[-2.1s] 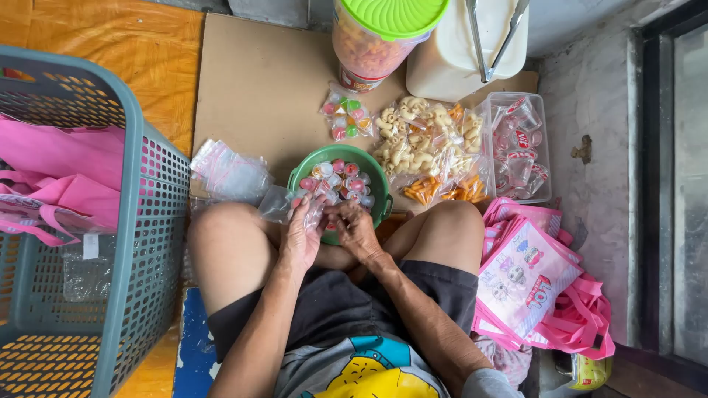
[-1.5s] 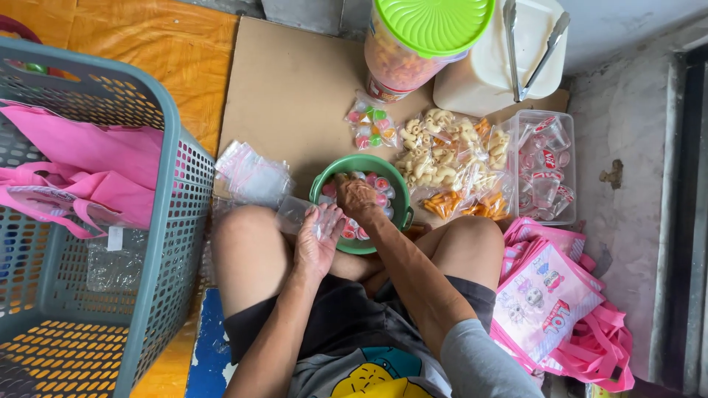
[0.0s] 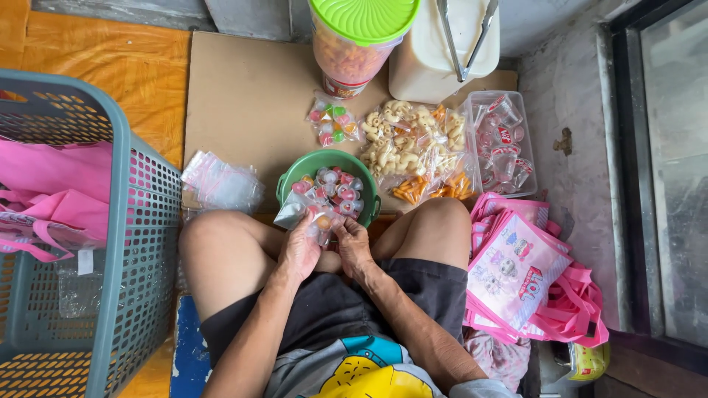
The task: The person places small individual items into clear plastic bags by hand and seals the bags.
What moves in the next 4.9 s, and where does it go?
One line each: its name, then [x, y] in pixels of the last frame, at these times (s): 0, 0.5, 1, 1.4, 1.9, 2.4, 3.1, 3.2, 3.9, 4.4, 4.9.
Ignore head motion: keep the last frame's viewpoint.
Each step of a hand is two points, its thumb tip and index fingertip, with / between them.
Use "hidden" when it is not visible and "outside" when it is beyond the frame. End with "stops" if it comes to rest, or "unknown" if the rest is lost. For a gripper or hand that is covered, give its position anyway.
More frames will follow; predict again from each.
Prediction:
clear plastic bag: [308, 217] [281, 213] [278, 214] [280, 212] [278, 212] [276, 212] [277, 211] [277, 211] [292, 210] [305, 211] [309, 209]
orange jelly cup: [323, 222] [291, 207] [286, 207] [287, 205] [288, 205] [285, 206] [285, 205] [286, 205] [304, 206] [312, 207] [313, 204]
left hand: [311, 208]/[319, 203] [284, 204]/[280, 203] [275, 202]/[274, 202] [276, 200]/[275, 200] [244, 204]/[271, 201] [240, 206]/[268, 204] [243, 204]/[269, 202] [244, 204]/[270, 203] [285, 199]/[293, 196] [308, 205]/[306, 194] [314, 209]/[306, 197]
right hand: [332, 218]/[327, 223] [334, 208]/[332, 206] [334, 214]/[329, 195] [319, 220]/[319, 215] [320, 225]/[318, 212] [327, 221]/[316, 214] [320, 221]/[319, 213] [322, 221]/[320, 213] [328, 216]/[328, 225] [327, 218]/[331, 217] [327, 220]/[327, 217]

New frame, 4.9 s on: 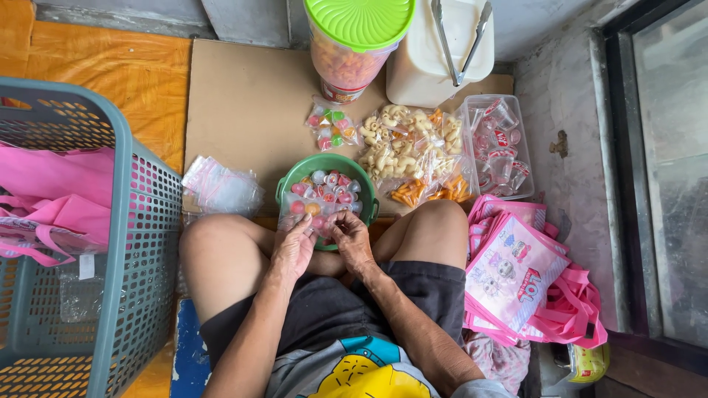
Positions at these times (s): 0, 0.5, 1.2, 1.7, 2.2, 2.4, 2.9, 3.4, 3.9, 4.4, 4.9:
clear plastic bag: [308, 213] [311, 212] [310, 214] [330, 244] stops
orange jelly cup: [312, 208] [312, 207] [308, 207] [323, 243] [320, 241] [321, 243] stops
pink jelly cup: [317, 222] hidden hidden [336, 240] [331, 233] [332, 233] hidden hidden hidden hidden hidden
left hand: [313, 213]/[304, 201] [323, 218]/[314, 207] [318, 215]/[309, 202] [329, 220]/[331, 215] [321, 216]/[322, 216] [322, 217]/[323, 217] [324, 217]/[324, 219] [326, 218]/[326, 219] [329, 221]/[330, 223] stops
right hand: [326, 224]/[326, 221] [324, 223]/[321, 227] [332, 217]/[332, 221] [331, 219]/[340, 210] [337, 212]/[335, 216] [338, 212]/[337, 217] [339, 214]/[337, 219] [336, 217]/[335, 223] [331, 221]/[330, 224] [336, 218]/[334, 228] [336, 218]/[337, 231]

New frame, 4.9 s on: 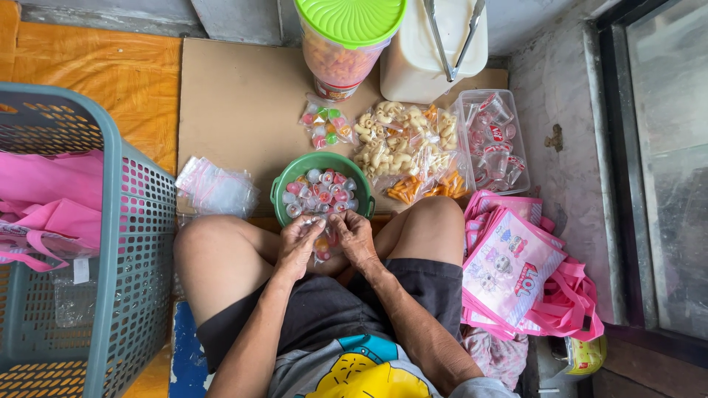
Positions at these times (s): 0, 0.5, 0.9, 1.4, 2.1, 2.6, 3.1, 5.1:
clear plastic bag: [324, 242] [324, 243] [326, 234] [323, 241] [323, 238] [325, 237] [316, 232] [330, 137]
orange jelly cup: [321, 244] [319, 245] [323, 239] hidden hidden hidden [308, 237] hidden
pink jelly cup: hidden hidden [335, 236] hidden hidden hidden [321, 235] hidden
left hand: [329, 219]/[326, 220] [326, 222]/[324, 221] [314, 216]/[309, 212] [318, 224]/[308, 217] [316, 227]/[307, 227] [314, 223]/[303, 228] [297, 214]/[285, 219] [213, 355]/[226, 355]
right hand: [332, 217]/[333, 229] [325, 217]/[327, 225] [335, 213]/[334, 220] [326, 228]/[327, 229] [328, 235]/[330, 234] [337, 239]/[341, 240] [354, 227]/[353, 231] [314, 249]/[317, 234]

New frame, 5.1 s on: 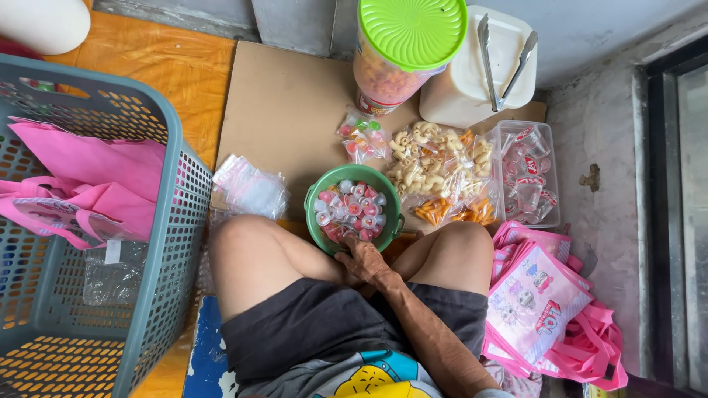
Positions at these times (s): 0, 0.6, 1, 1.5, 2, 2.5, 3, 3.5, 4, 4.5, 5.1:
clear plastic bag: hidden hidden hidden hidden [301, 183] [342, 241] [353, 248] [354, 251] [349, 254] [345, 248] [354, 234]
left hand: [230, 352]/[242, 354] [290, 159]/[275, 160] [269, 201]/[242, 180] [238, 193]/[244, 189] [297, 190]/[294, 192] [354, 252]/[335, 238] [368, 269]/[354, 242] [359, 263]/[348, 239] [345, 255]/[341, 242] [335, 244]/[331, 238] [343, 233]/[335, 239]
right hand: [336, 258]/[340, 243] [405, 248]/[413, 228] [444, 265]/[465, 250] [443, 254]/[464, 239] [389, 238]/[398, 222] [366, 242]/[363, 251] [360, 245]/[364, 251] [354, 249]/[360, 259] [348, 253]/[353, 258] [352, 260]/[355, 265] [371, 240]/[372, 239]

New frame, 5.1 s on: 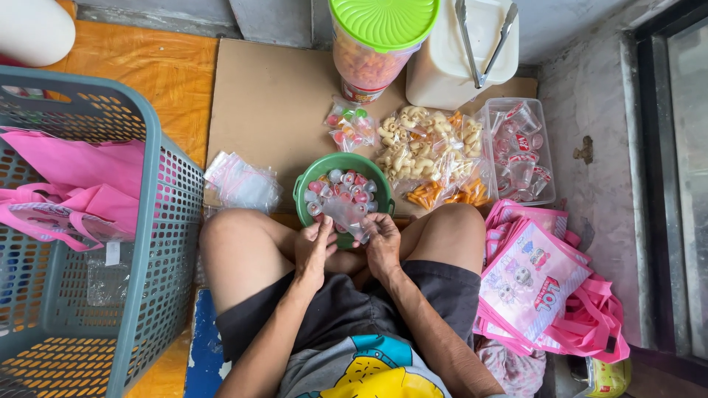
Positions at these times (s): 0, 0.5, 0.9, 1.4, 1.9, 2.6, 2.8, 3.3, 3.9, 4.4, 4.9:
clear plastic bag: [344, 216] [309, 226] [309, 228] [307, 227] [313, 223] [314, 219] [310, 213] [306, 211] [303, 216] [304, 210] [298, 210]
pink jelly cup: hidden hidden hidden [346, 224] [338, 236] [329, 235] [326, 231] [310, 205] [302, 215] [306, 209] [298, 204]
left hand: [331, 214]/[326, 221] [298, 202]/[311, 213] [287, 202]/[310, 210] [286, 201]/[309, 207] [292, 199]/[314, 202] [302, 200]/[323, 201] [322, 201]/[319, 199] [331, 211]/[315, 199] [321, 204]/[319, 203] [324, 203]/[314, 194] [325, 207]/[310, 195]
right hand: [362, 220]/[363, 220] [345, 213]/[345, 206] [341, 201]/[337, 196] [344, 231]/[345, 225] [333, 242]/[340, 224] [330, 237]/[333, 231] [331, 236]/[329, 236] [353, 212]/[356, 201] [352, 214]/[353, 215] [330, 232]/[323, 225] [361, 206]/[363, 200]

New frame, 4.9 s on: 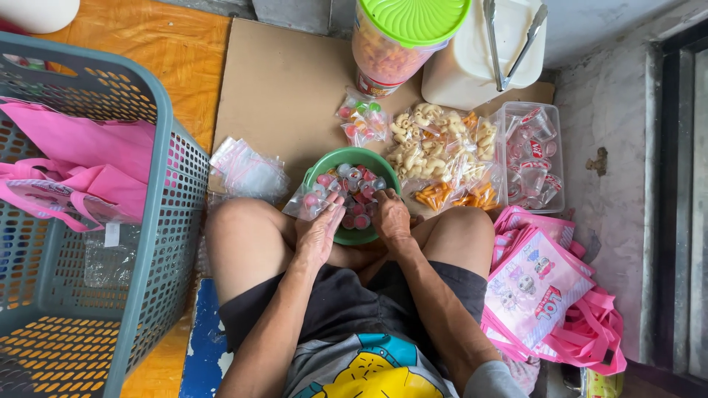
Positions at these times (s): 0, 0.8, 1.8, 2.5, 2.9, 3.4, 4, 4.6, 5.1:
clear plastic bag: [309, 206] [307, 206] [300, 208] [302, 207] [305, 204] [315, 204] [322, 204] [326, 209] [330, 210]
pink jelly cup: [310, 200] [306, 201] [295, 203] [300, 202] [303, 198] [311, 196] [316, 193] stops
orange jelly cup: hidden hidden hidden hidden [349, 215] [338, 222] stops
left hand: [337, 205]/[322, 191] [331, 201]/[321, 193] [319, 200]/[305, 192] [321, 198]/[308, 191] [328, 200]/[315, 189] [341, 206]/[326, 187] [340, 205]/[336, 185] [338, 207]/[333, 191] [331, 202]/[333, 190]
right hand: [371, 204]/[373, 198] [364, 216]/[368, 204] [346, 198]/[345, 195] [340, 218]/[346, 211] [340, 224]/[344, 220] [342, 226]/[341, 227] [344, 223]/[347, 221] [351, 217]/[356, 211] [345, 218]/[347, 214]

